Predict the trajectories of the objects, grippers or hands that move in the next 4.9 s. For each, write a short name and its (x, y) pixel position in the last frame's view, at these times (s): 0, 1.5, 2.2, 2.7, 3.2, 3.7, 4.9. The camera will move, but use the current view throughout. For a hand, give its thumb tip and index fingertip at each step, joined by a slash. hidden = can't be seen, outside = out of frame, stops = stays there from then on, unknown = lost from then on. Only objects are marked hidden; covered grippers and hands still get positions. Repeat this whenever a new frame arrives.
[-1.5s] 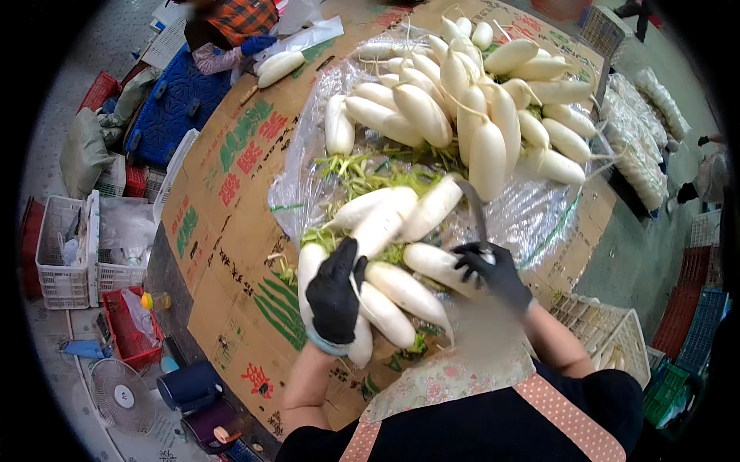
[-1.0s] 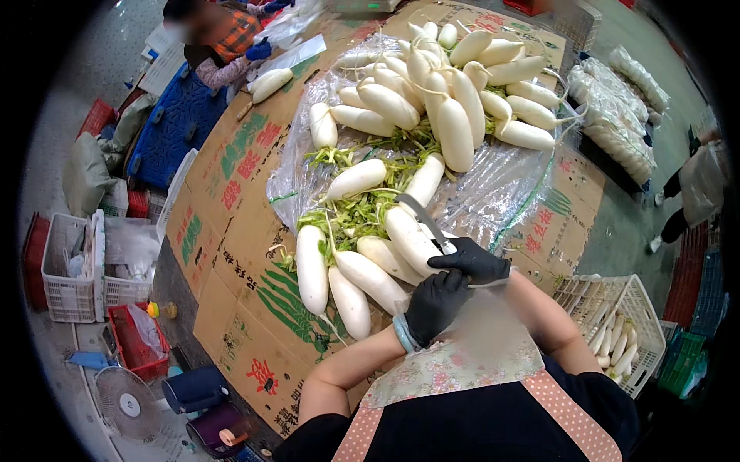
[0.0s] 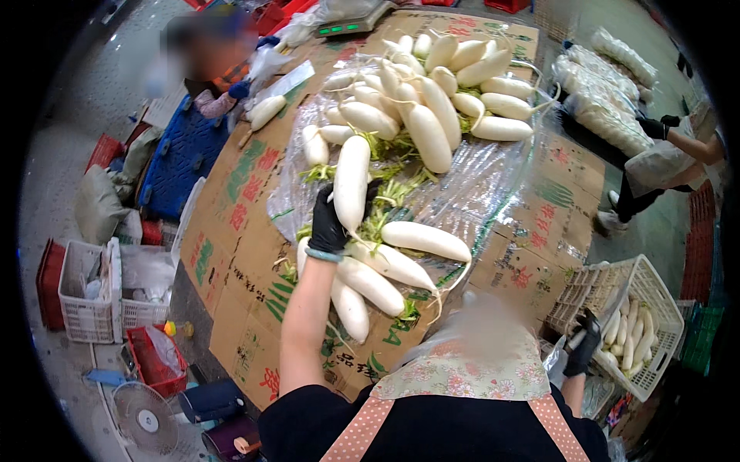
curved knife: (577, 337) (391, 171) hidden hidden (423, 137) (362, 214) (352, 244)
white radish: (351, 182) (340, 224) (295, 113) (329, 80) (329, 80) hidden hidden
white radish: (429, 139) (429, 139) (429, 139) (429, 139) (357, 215) (335, 249) (351, 264)
left hand: (325, 180)/(355, 172) (367, 274)/(360, 245) (304, 158)/(307, 148) (409, 174)/(442, 177) (335, 228)/(354, 202) (327, 256)/(338, 232) (382, 278)/(353, 251)
right hand: (590, 319)/(587, 310) (381, 186)/(370, 193) (412, 141)/(421, 117) (408, 165)/(409, 158) (407, 187)/(413, 191) (395, 225)/(389, 209) (391, 234)/(375, 223)

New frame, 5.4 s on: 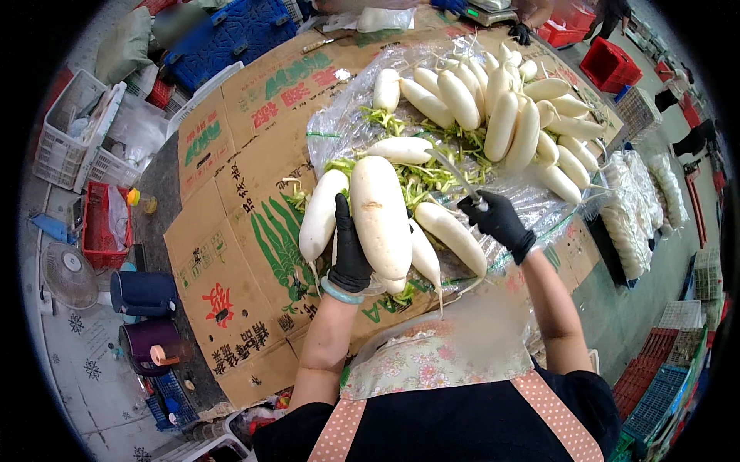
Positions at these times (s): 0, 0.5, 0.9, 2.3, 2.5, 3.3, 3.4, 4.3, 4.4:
curved knife: (459, 179) (466, 201) (604, 388) hidden (575, 426) (395, 181) (390, 177) (496, 167) (499, 169)
white radish: (380, 216) (456, 227) (594, 376) hidden hidden hidden hidden hidden hidden
white radish: (523, 136) (523, 136) (523, 136) (598, 368) hidden hidden hidden hidden hidden
white radish: (501, 125) (501, 125) (501, 125) (454, 151) (455, 158) (374, 219) (376, 222) (437, 179) (428, 181)
left hand: (333, 197)/(387, 189) (431, 220)/(443, 213) (520, 195)/(525, 170) (435, 159)/(447, 137) (431, 164)/(450, 135) (357, 237)/(375, 227) (360, 245)/(370, 224) (353, 193)/(384, 164) (405, 209)/(402, 177)
right hand: (462, 207)/(463, 207) (465, 244)/(459, 219) (588, 375)/(590, 366) (585, 374)/(593, 368) (585, 422)/(594, 409) (432, 202)/(426, 176) (424, 197)/(419, 170) (474, 183)/(462, 170) (466, 191)/(463, 170)

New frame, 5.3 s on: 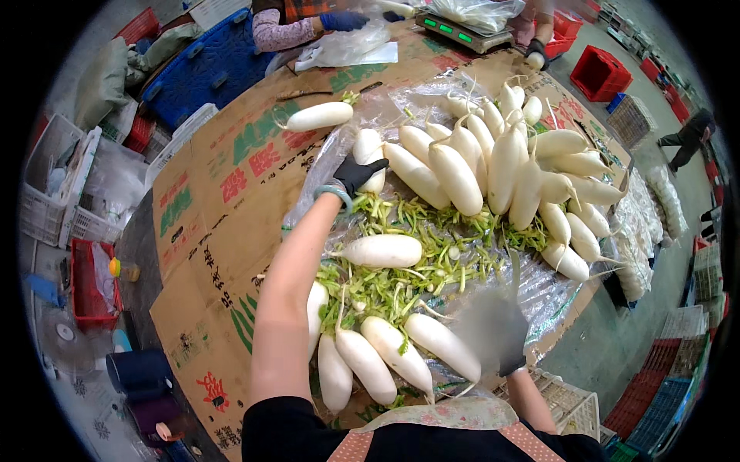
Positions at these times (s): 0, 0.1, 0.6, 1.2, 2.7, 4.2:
curved knife: (515, 275) (512, 273) (470, 280) (478, 269) (471, 293) hidden
white radish: (369, 159) (365, 160) (348, 257) (443, 321) (377, 325) (408, 107)
left hand: (381, 164)/(361, 160) (378, 162)/(363, 163) (360, 303)/(343, 222) (371, 363)/(378, 323) (355, 359)/(352, 321) (393, 125)/(389, 110)
right hand: (495, 309)/(496, 301) (494, 311)/(495, 303) (463, 306)/(464, 291) (468, 311)/(435, 297) (431, 340)/(423, 306) (489, 307)/(490, 307)

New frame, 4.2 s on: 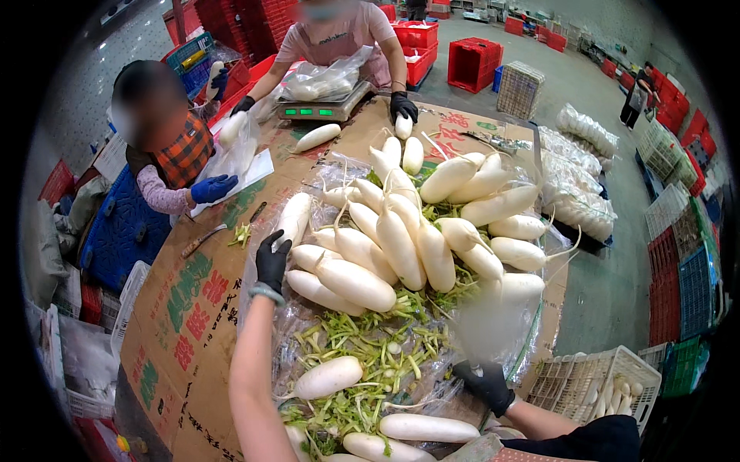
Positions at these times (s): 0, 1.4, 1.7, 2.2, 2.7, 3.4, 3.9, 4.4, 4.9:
curved knife: hidden (337, 429) (402, 370) (413, 372) (367, 431) (458, 325) (451, 333) (445, 341) (432, 345)
white radish: (321, 293) outside outside outside outside (290, 413) (312, 192) stops
white radish: (356, 284) (356, 284) (356, 284) (356, 284) (356, 284) (356, 284) (341, 290) (328, 327) (340, 451)
left hand: (289, 245)/(280, 231) (373, 453)/(320, 440) (356, 460)/(308, 441) outside/(370, 445) outside/(354, 454) (293, 409)/(287, 384) (319, 270)/(296, 247) (320, 356)/(299, 334) (346, 452)/(309, 444)
right hand: (457, 370)/(460, 367) (392, 424)/(378, 419) (413, 393)/(410, 382) (401, 417)/(399, 397) (418, 435)/(405, 425) (457, 364)/(457, 362) (461, 371)/(462, 370) (447, 371)/(448, 365) (384, 410)/(385, 401)

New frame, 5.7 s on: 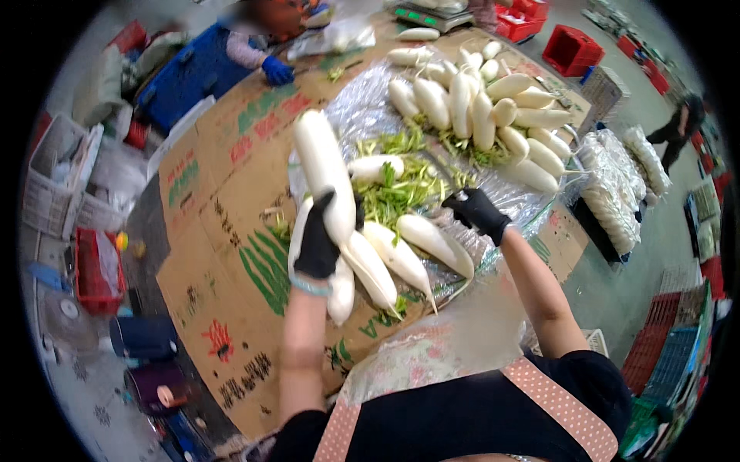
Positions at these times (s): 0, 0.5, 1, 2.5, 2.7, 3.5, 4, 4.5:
curved knife: (445, 176) (474, 199) (392, 157) (399, 153) (402, 152) (411, 150) (426, 149) (456, 125)
white radish: (324, 173) (346, 133) (365, 146) (374, 80) (374, 80) hidden hidden hidden
white radish: (375, 167) (375, 167) hidden (378, 175) (382, 180) (356, 152) (368, 156) (393, 189)
left hand: (332, 195)/(345, 184) (345, 141)/(359, 146) (376, 150)/(385, 148) (398, 197)/(369, 159) (395, 204)/(367, 168) (377, 185)/(366, 160) (386, 166)/(350, 143) (355, 190)/(376, 187)
right hand: (446, 203)/(451, 208) (467, 222)/(470, 220) (419, 172)/(418, 156) (427, 177)/(430, 170) (435, 183)/(437, 176) (392, 185)/(390, 171) (410, 190)/(411, 176) (438, 144)/(438, 157)

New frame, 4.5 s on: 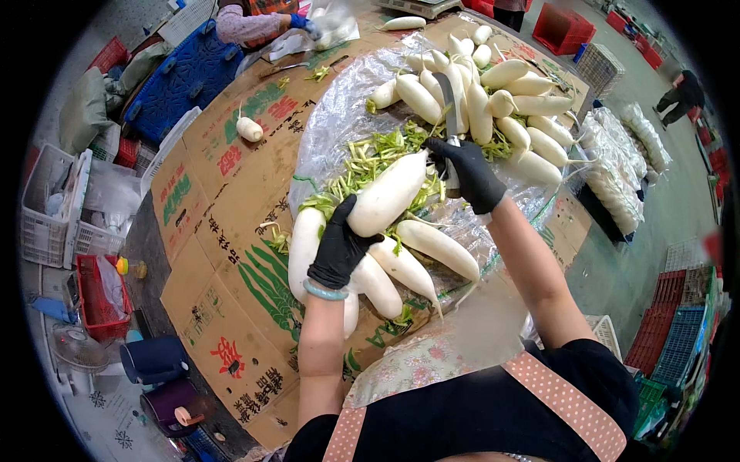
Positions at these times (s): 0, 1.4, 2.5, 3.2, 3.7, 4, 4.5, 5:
curved knife: (452, 121) (581, 345) (468, 228) (395, 211) (434, 181) (412, 177) (436, 150) (403, 179)
white radish: (388, 193) (582, 329) hidden hidden hidden hidden hidden hidden
white radish: (438, 248) (438, 248) (435, 242) (401, 245) (372, 237) (362, 225) (351, 203) (347, 189)
left hand: (348, 199)/(371, 193) (518, 260)/(521, 245) (427, 231)/(428, 224) (423, 262)/(395, 229) (361, 221)/(369, 214) (332, 203)/(354, 200) (326, 180)/(335, 179) (321, 178)/(329, 178)
right hand: (433, 142)/(435, 156) (559, 342)/(567, 332) (463, 258)/(444, 247) (430, 224)/(431, 213) (440, 208)/(440, 211) (406, 209)/(400, 217) (422, 176)/(418, 174) (403, 190)/(405, 179)

